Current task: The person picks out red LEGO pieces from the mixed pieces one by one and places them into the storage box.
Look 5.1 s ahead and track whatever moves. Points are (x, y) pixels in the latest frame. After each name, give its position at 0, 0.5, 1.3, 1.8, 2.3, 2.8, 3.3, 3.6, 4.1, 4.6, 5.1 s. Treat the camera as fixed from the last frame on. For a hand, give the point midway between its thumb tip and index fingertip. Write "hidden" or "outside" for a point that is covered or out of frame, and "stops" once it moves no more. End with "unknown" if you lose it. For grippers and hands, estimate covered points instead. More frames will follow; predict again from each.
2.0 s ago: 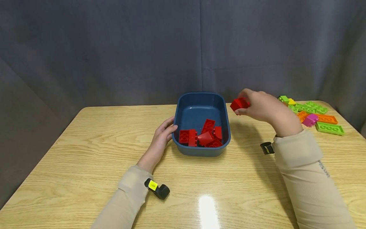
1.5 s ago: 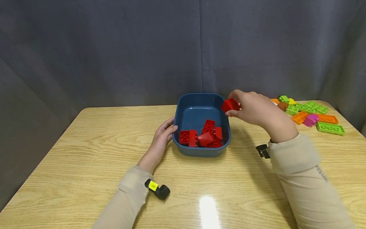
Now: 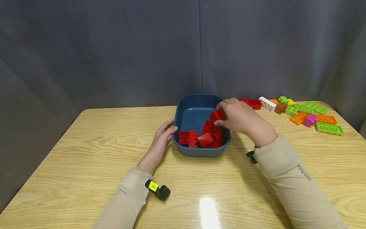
red square LEGO brick: (218, 117) (216, 119) (213, 121) stops
right hand: (216, 118) (214, 120) (210, 123) (209, 121) (208, 117) (214, 111) (221, 109) (226, 109) (231, 107) (238, 108) (240, 105)

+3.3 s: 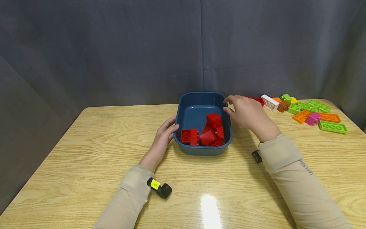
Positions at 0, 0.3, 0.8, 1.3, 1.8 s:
right hand: (223, 107) (228, 107) (233, 106) (240, 106) (243, 103)

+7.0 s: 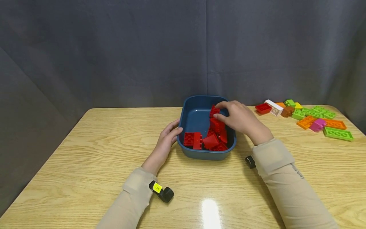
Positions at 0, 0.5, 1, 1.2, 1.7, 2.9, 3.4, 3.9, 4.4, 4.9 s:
red rectangular LEGO brick: (263, 109) (263, 109) (263, 109) hidden hidden hidden hidden hidden (259, 106) (249, 101)
right hand: (214, 113) (220, 106) (230, 101) (235, 102) (246, 103) (256, 111) (255, 113) (257, 111) (257, 104) (246, 101)

